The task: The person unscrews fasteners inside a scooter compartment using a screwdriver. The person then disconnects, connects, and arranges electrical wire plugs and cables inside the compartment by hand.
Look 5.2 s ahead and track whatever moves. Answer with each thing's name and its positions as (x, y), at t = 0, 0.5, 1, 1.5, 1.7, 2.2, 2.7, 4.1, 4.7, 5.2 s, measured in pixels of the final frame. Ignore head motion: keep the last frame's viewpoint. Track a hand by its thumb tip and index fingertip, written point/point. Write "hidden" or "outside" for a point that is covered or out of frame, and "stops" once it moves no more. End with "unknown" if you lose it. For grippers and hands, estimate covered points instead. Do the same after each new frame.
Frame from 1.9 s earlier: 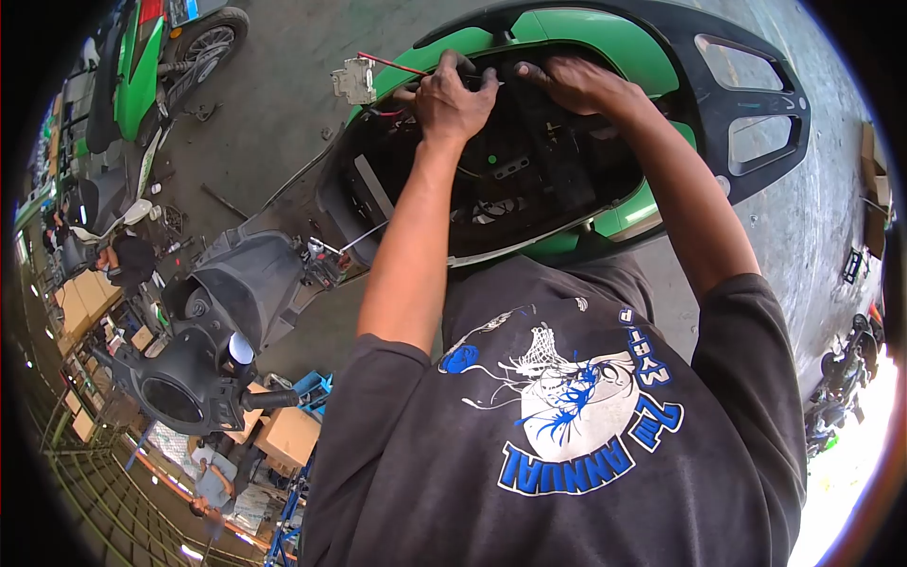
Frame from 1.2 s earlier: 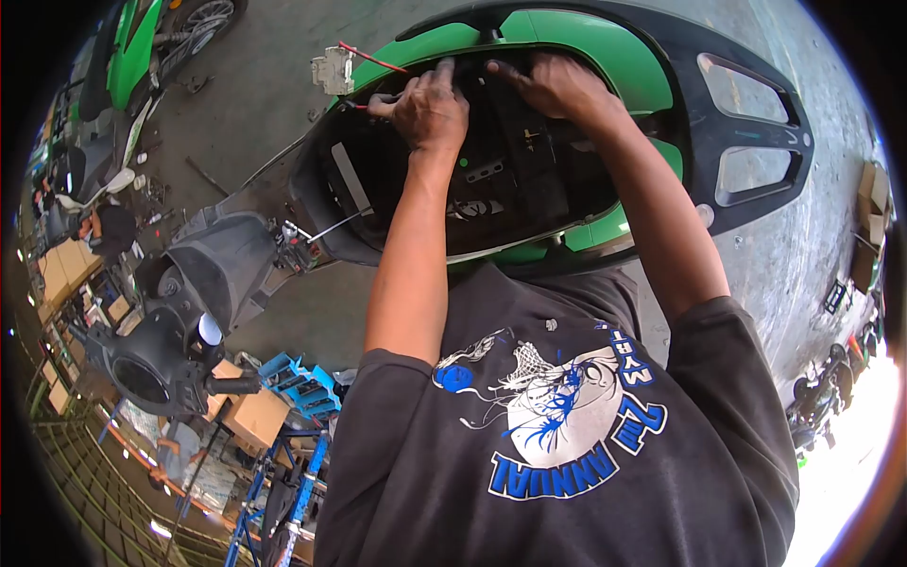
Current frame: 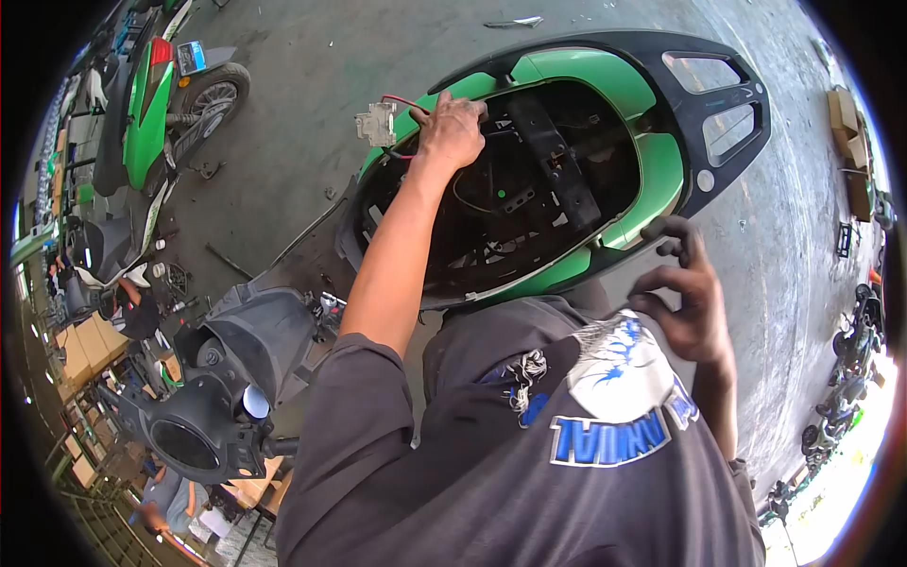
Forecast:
black wiring harness with plugs: (486, 119) (495, 117) (496, 119) (496, 141) (498, 139) (487, 147) (488, 152) (479, 145) (490, 148) (494, 144)
left hand: (472, 129)/(480, 114) (475, 122)/(478, 115) (480, 126)/(485, 118) (475, 131)/(481, 128) (481, 137)/(488, 136) (469, 191)/(459, 188) (501, 158)/(493, 148) (501, 161)/(478, 142) (484, 164)/(467, 136) (480, 159)/(464, 124)
right hand: (626, 324)/(626, 307) (613, 305)/(610, 291) (503, 211)/(517, 165) (493, 189)/(509, 150) (499, 187)/(504, 152) (510, 170)/(517, 145) (526, 183)/(531, 159) (507, 149)/(501, 146) (510, 162)/(514, 143) (508, 170)/(518, 155)

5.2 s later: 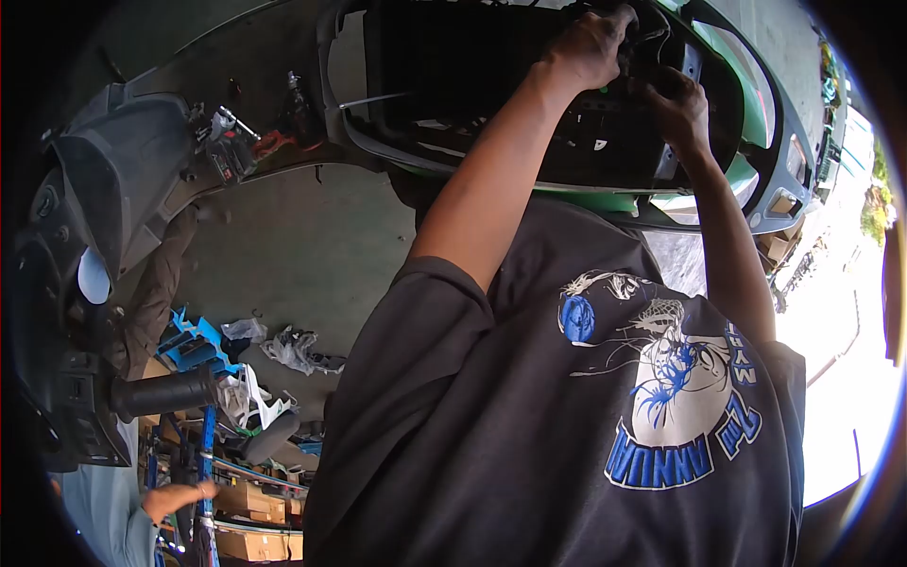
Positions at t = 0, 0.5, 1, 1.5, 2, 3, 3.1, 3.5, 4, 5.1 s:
black wiring harness with plugs: (641, 50) (642, 53) (637, 60) (626, 63) (617, 54) (606, 51) (607, 51) (605, 49) stops
left hand: (609, 46)/(626, 8) (613, 45)/(622, 7) (611, 50)/(622, 23) (615, 67)/(628, 41) (612, 65)/(603, 43) (615, 67)/(606, 57) (614, 66)/(605, 59) (614, 65)/(598, 57) (614, 67)/(604, 61) (602, 63)/(586, 41)
right hand: (640, 83)/(645, 76) (634, 80)/(650, 85) (617, 78)/(628, 81) (614, 96)/(623, 80) (616, 97)/(625, 81) (612, 84)/(612, 75) (618, 83)/(619, 78) (613, 83)/(618, 80) (610, 84)/(610, 79) (606, 88)/(604, 87)

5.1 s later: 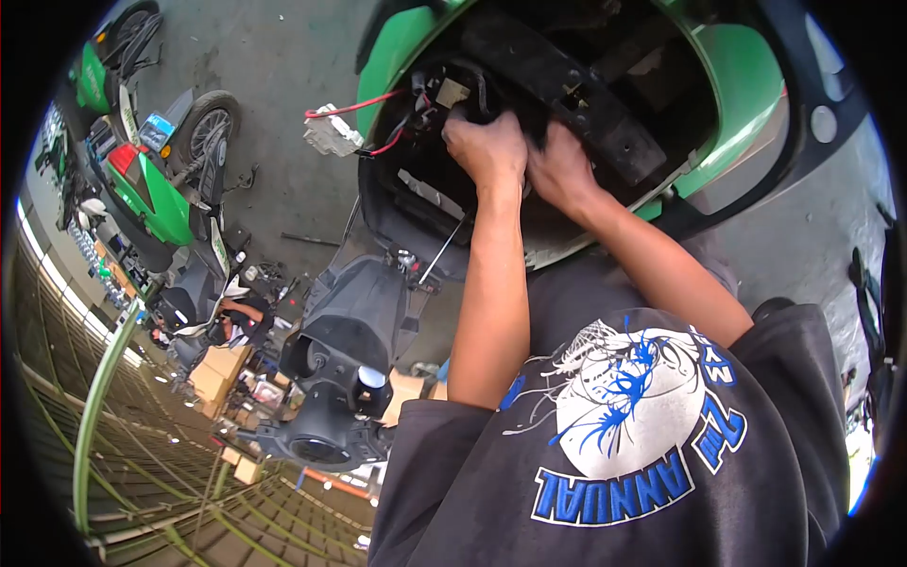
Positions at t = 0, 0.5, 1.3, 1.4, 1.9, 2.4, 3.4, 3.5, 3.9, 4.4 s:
black wiring harness with plugs: (482, 96) (461, 80) (458, 82) (465, 81) (469, 96) (488, 103) (514, 104) (517, 105) (520, 101) (514, 113)
black controller box with colored wires: hidden hidden hidden hidden (456, 143) (459, 139) (493, 123) (497, 126) (501, 114) (494, 108)
left hand: (498, 113)/(474, 108) (499, 110)/(458, 98) (499, 105)/(442, 104) (481, 124)/(445, 125) (485, 124)/(466, 95) (489, 130)/(473, 104) (551, 124)/(456, 118) (557, 126)/(462, 121) (557, 125)/(477, 118) (554, 132)/(483, 119)
right hand: (519, 139)/(537, 113) (700, 151)/(708, 111) (688, 148)/(705, 126) (688, 148)/(705, 129) (688, 145)/(705, 132) (694, 145)/(712, 126) (677, 142)/(689, 117) (652, 152)/(647, 114) (528, 176)/(522, 112) (507, 167)/(520, 90)

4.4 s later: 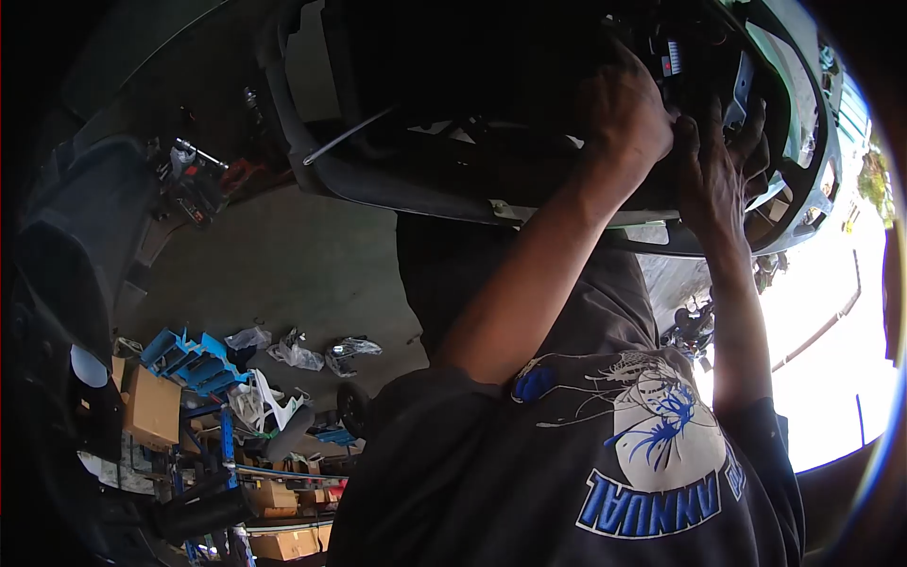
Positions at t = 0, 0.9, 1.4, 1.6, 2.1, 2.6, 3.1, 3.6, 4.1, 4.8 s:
black wiring harness with plugs: (672, 85) (665, 78) (672, 79) (672, 81) (674, 81) (680, 84) (675, 78) (684, 70) (649, 45) (698, 87)
black controller box with colored wires: (633, 54) (634, 44) (640, 50) (639, 53) (653, 59) (673, 62) (667, 70) (673, 67) (630, 43) (642, 93)
left hand: (666, 120)/(593, 42) (668, 130)/(617, 39) (671, 130)/(623, 41) (672, 140)/(620, 54) (667, 131)/(625, 48) (688, 132)/(643, 48) (669, 121)/(656, 90) (679, 98)/(667, 71) (642, 81)/(637, 61) (638, 148)/(593, 107)
right hand: (681, 121)/(714, 94) (681, 101)/(687, 85) (685, 103)/(696, 101) (698, 99)/(693, 106) (678, 109)/(701, 117) (745, 199)/(765, 179) (761, 229)/(776, 219) (746, 233)/(762, 220) (742, 232)/(756, 228) (724, 139)/(705, 101)

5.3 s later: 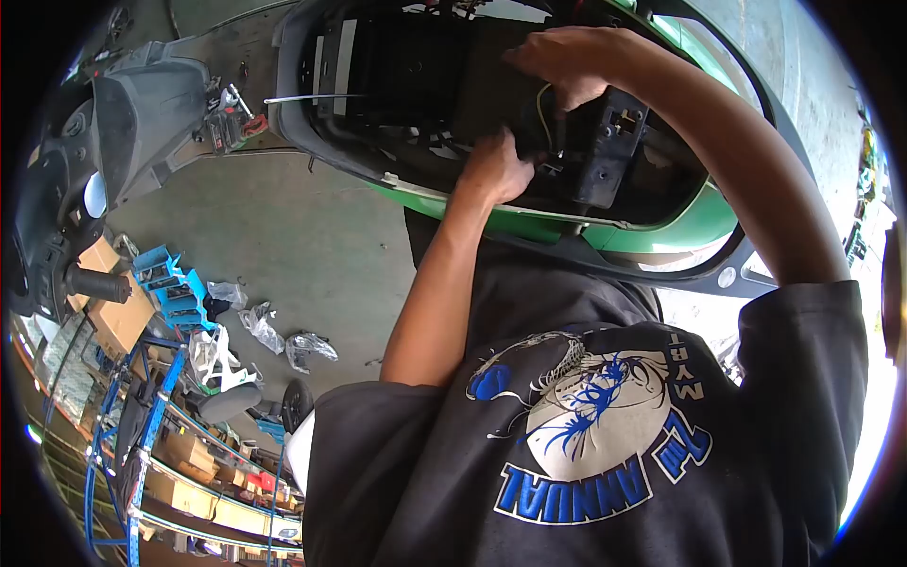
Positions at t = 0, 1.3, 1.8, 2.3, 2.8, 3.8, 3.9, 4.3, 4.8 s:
white circuit breaker with red wires: outside outside outside outside outside outside outside outside (461, 105)
black wiring harness with plugs: (558, 96) (564, 77) (554, 65) (560, 80) (559, 66) (557, 54) (553, 58) (579, 61) (579, 61)
black controller box with colored wires: (502, 88) (530, 71) (524, 57) (514, 73) stops
left hand: (542, 156)/(506, 132) (568, 143)/(552, 98) (553, 94)/(546, 78) (559, 81)/(572, 59) (568, 80)/(574, 46) (560, 116)/(580, 64) (562, 118)/(569, 54) outside (462, 116)/(473, 76)
right hand: (568, 105)/(515, 60) (768, 180)/(795, 152) (775, 231)/(799, 223) (776, 230)/(793, 221) (772, 234)/(790, 226) (775, 232)/(796, 219) (772, 234)/(793, 219) (777, 228)/(793, 214) (777, 227)/(793, 214)

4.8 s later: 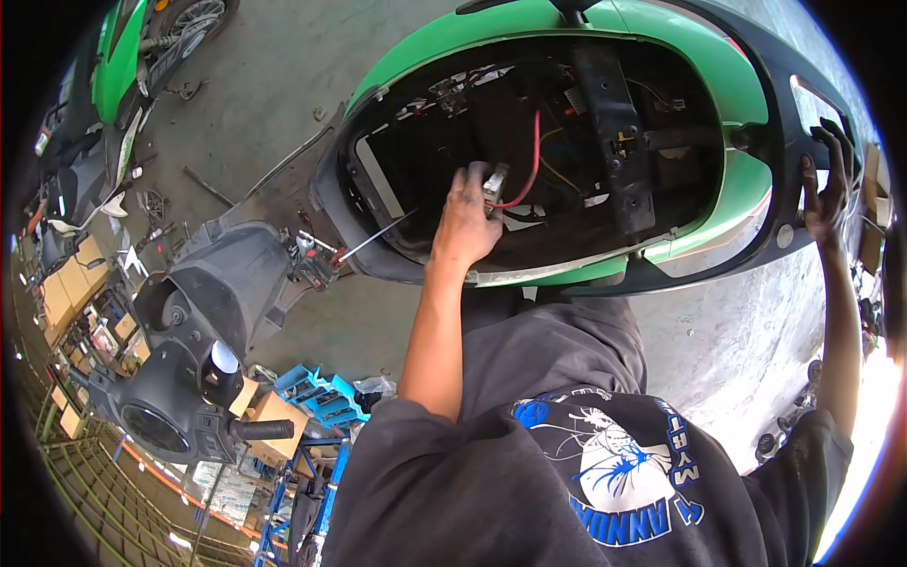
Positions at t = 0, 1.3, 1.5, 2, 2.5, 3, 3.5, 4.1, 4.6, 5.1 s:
white circuit breaker with red wires: (492, 189) (491, 156) (491, 156) (491, 156) (492, 155) (488, 185) (489, 194) (514, 195) (487, 191) (520, 190)
black wiring harness with plugs: (556, 106) (558, 99) (552, 86) (540, 89) (557, 97) (557, 97) hidden hidden hidden hidden
left hand: (495, 203)/(483, 167) (562, 94)/(543, 87) (571, 98)/(553, 92) (570, 113)/(547, 101) (495, 183)/(475, 138) (497, 210)/(483, 158) (476, 176)/(498, 181) (527, 195)/(534, 206) (503, 207)/(479, 188) (536, 212)/(524, 201)
right hand: (811, 151)/(818, 124) (811, 148)/(816, 119) (811, 149)/(817, 119) (813, 149)/(815, 121) (811, 147)/(816, 121) (787, 168)/(791, 141) (565, 185)/(565, 183) (593, 178)/(566, 175) (590, 182)/(559, 177) (590, 153)/(542, 163)

